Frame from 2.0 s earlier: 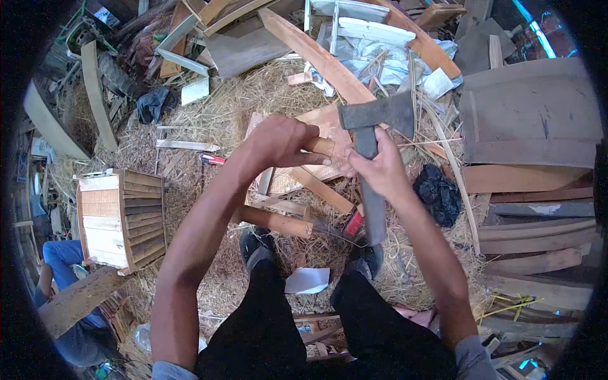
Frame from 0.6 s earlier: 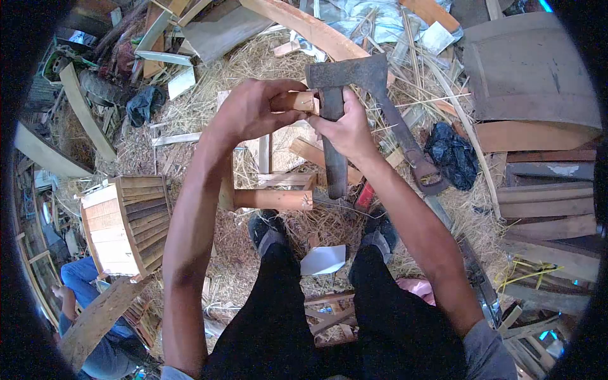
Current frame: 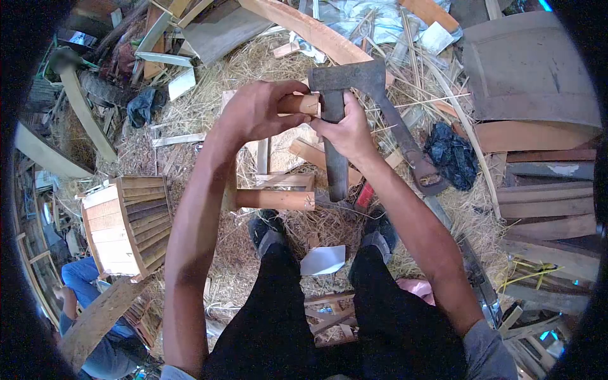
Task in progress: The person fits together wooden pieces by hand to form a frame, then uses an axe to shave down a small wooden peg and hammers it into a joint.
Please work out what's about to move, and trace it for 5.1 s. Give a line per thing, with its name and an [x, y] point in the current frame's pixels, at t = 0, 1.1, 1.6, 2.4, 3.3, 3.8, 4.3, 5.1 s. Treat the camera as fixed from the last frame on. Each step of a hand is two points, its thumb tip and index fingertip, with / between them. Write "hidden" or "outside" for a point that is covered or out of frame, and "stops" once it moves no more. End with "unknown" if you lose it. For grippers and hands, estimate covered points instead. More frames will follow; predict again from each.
axe with dark head and handle: [333, 103] [336, 106] [337, 106] [335, 105] [359, 98] [358, 101] [349, 102] [368, 154]
right hand: [309, 118]/[319, 96] [308, 122]/[322, 97] [312, 119]/[323, 99] [307, 121]/[319, 99] [339, 103]/[346, 85] [342, 104]/[345, 93] [349, 124]/[352, 104] [361, 158]/[371, 147]

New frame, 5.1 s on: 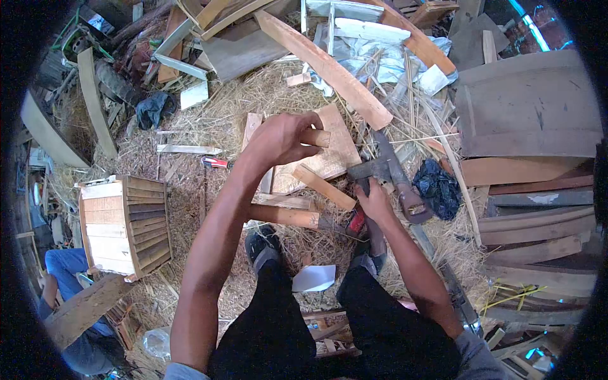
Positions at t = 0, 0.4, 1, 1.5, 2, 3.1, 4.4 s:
axe with dark head and handle: [364, 183] [365, 183] [364, 184] [376, 177] [351, 155] [355, 144] [344, 150]
right hand: [357, 187]/[367, 178] [358, 189]/[370, 178] [357, 188]/[369, 178] [366, 177]/[371, 170] [347, 162]/[346, 144] [352, 156]/[352, 143] [348, 164]/[345, 148]

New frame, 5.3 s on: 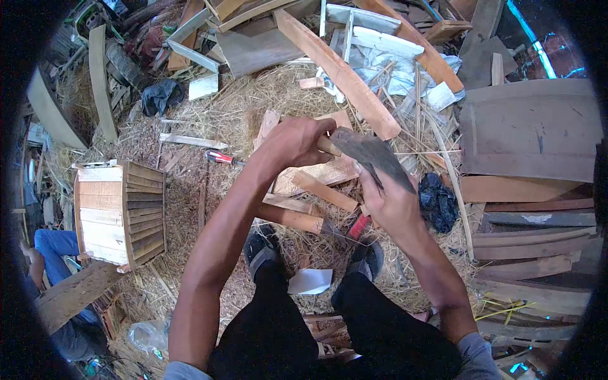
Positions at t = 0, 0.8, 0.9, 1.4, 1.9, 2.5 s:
axe with dark head and handle: [371, 165] [378, 164] [377, 165] [377, 145] [358, 153] [373, 190]
right hand: [361, 172]/[363, 151] [372, 170]/[375, 157] [370, 175]/[372, 162] [373, 158]/[372, 146] [363, 170]/[360, 155] [363, 191]/[371, 189]

